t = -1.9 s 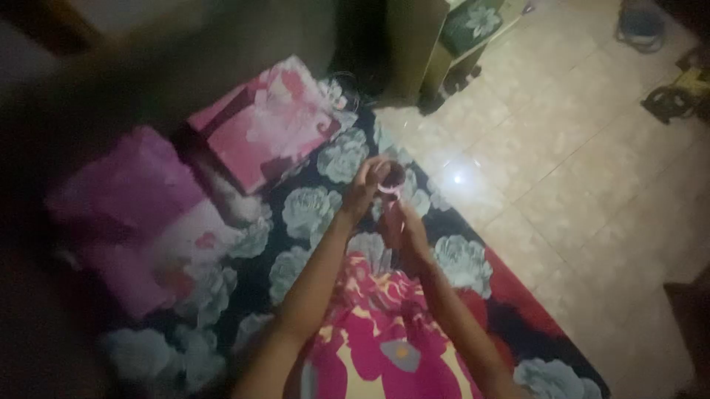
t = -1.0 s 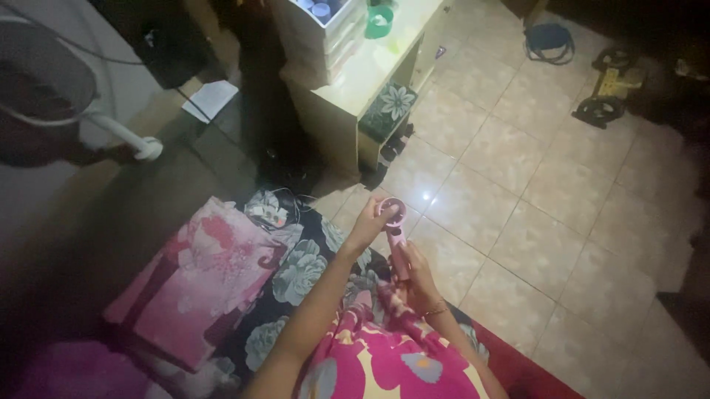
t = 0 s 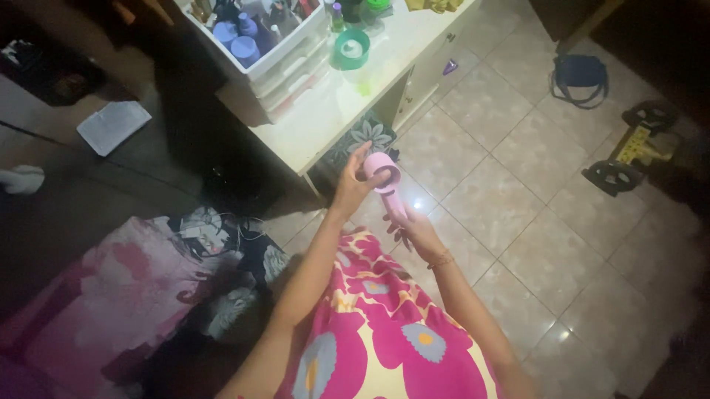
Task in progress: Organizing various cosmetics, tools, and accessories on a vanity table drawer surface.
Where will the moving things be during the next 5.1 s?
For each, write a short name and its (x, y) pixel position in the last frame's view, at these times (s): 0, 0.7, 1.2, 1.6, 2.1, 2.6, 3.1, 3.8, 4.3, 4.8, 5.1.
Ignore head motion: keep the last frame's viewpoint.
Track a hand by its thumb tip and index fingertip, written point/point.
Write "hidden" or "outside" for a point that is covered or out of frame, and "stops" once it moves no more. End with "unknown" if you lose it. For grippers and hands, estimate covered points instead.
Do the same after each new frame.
pink handheld fan: (388, 191) (404, 70) outside outside outside outside outside outside outside outside outside
left hand: (386, 175)/(370, 142) (414, 68)/(397, 41) outside outside outside outside outside outside outside outside outside
right hand: (394, 212)/(388, 205) (429, 125)/(424, 120) (446, 12)/(442, 6) (419, 11)/(415, 3) (422, 17)/(416, 17) (427, 18)/(421, 14) (434, 27)/(427, 16) outside outside outside outside

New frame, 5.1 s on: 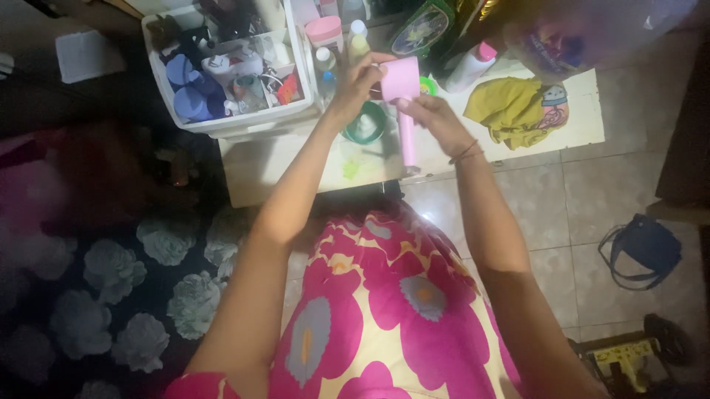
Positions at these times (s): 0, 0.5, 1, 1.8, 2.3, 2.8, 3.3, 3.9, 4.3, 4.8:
pink handheld fan: (404, 107) (434, 74) (438, 77) (430, 48) (418, 49) (414, 57) (419, 55) stops
left hand: (381, 66)/(392, 60) (393, 104)/(406, 124) (395, 82)/(398, 84) (388, 13)/(385, 18) (404, 5)/outside (401, 47)/(403, 30) (409, 60)/(406, 39) (404, 79)/(415, 40) (404, 76)/(415, 37) (401, 82)/(415, 34)
right hand: (402, 105)/(398, 113) (424, 74)/(428, 72) (418, 94)/(454, 45) (410, 76)/(429, 44) (397, 75)/(422, 55) (393, 77)/(431, 57) (403, 79)/(432, 57) (420, 91)/(429, 68) (424, 85)/(425, 67) (432, 79)/(441, 61)

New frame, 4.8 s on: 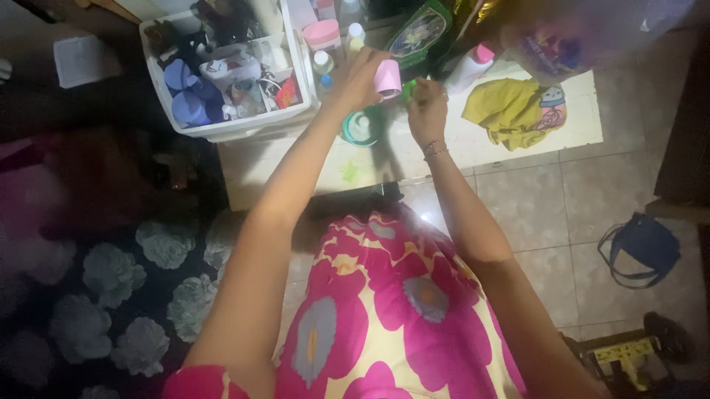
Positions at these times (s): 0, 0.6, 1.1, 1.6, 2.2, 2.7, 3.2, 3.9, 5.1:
pink handheld fan: (387, 81) (392, 73) (370, 61) (370, 61) (370, 61) (358, 81) (373, 51) outside (678, 54)
yellow cloth with cartoon print: (514, 112) (514, 112) (514, 112) (514, 112) (514, 112) (514, 112) (487, 114) (422, 151) (422, 151)
left hand: (378, 101)/(390, 54) (372, 72)/(381, 56) (380, 106)/(377, 123) (419, 124)/(423, 133) (412, 145)/(409, 141) (349, 96)/(342, 52) (354, 81)/(340, 48) (390, 52)/(365, 14) (497, 56)/(493, 22)
right hand: (410, 98)/(418, 79) (401, 107)/(404, 118) (408, 132)/(405, 148) (445, 144)/(435, 146) (451, 157)/(447, 148) (458, 140)/(454, 134) (475, 125)/(499, 102) outside outside

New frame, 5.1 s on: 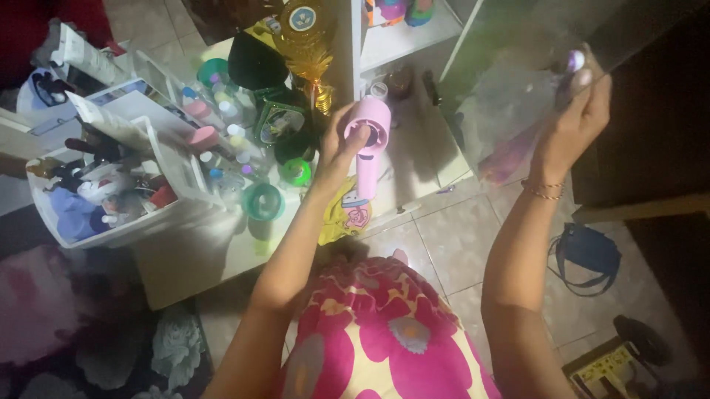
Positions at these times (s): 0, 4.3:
glass cabinet door with knob: (516, 78) (537, 56)
left hand: (364, 130)/(359, 106) outside
right hand: (585, 71)/(578, 50) (463, 73)/(470, 63)

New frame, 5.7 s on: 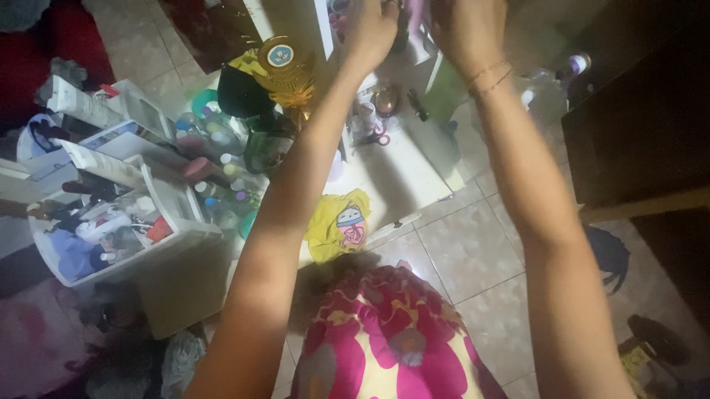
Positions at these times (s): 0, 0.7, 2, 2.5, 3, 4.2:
left hand: (391, 5)/outside (375, 105)/(375, 76) (375, 44)/(368, 19) outside unknown

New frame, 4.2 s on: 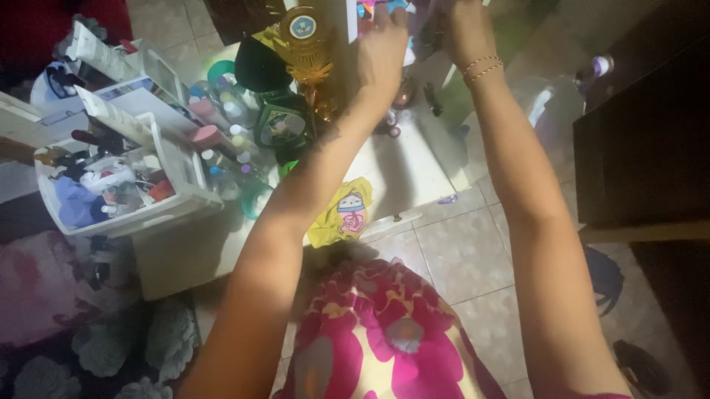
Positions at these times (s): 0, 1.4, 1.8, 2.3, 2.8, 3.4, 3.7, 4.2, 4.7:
glass cabinet door with knob: (527, 80) (527, 80) (527, 80) (527, 80) (527, 80) (529, 111) (523, 115) (512, 128) (519, 128)
left hand: (387, 29)/(388, 18) (417, 47)/(409, 28) (411, 38)/(407, 24) (407, 81)/(403, 51) (401, 132)/(402, 93) (392, 173)/(392, 142) (351, 184)/(351, 159) (337, 192)/(337, 166) (327, 191)/(329, 167)
right hand: (446, 22)/(437, 13) (446, 25)/(449, 6) (444, 27)/(442, 13) (449, 55)/(455, 18) (446, 80)/(463, 58) (644, 129)/(633, 112) (632, 146)/(607, 113) (597, 172)/(584, 135) (600, 169)/(586, 136)

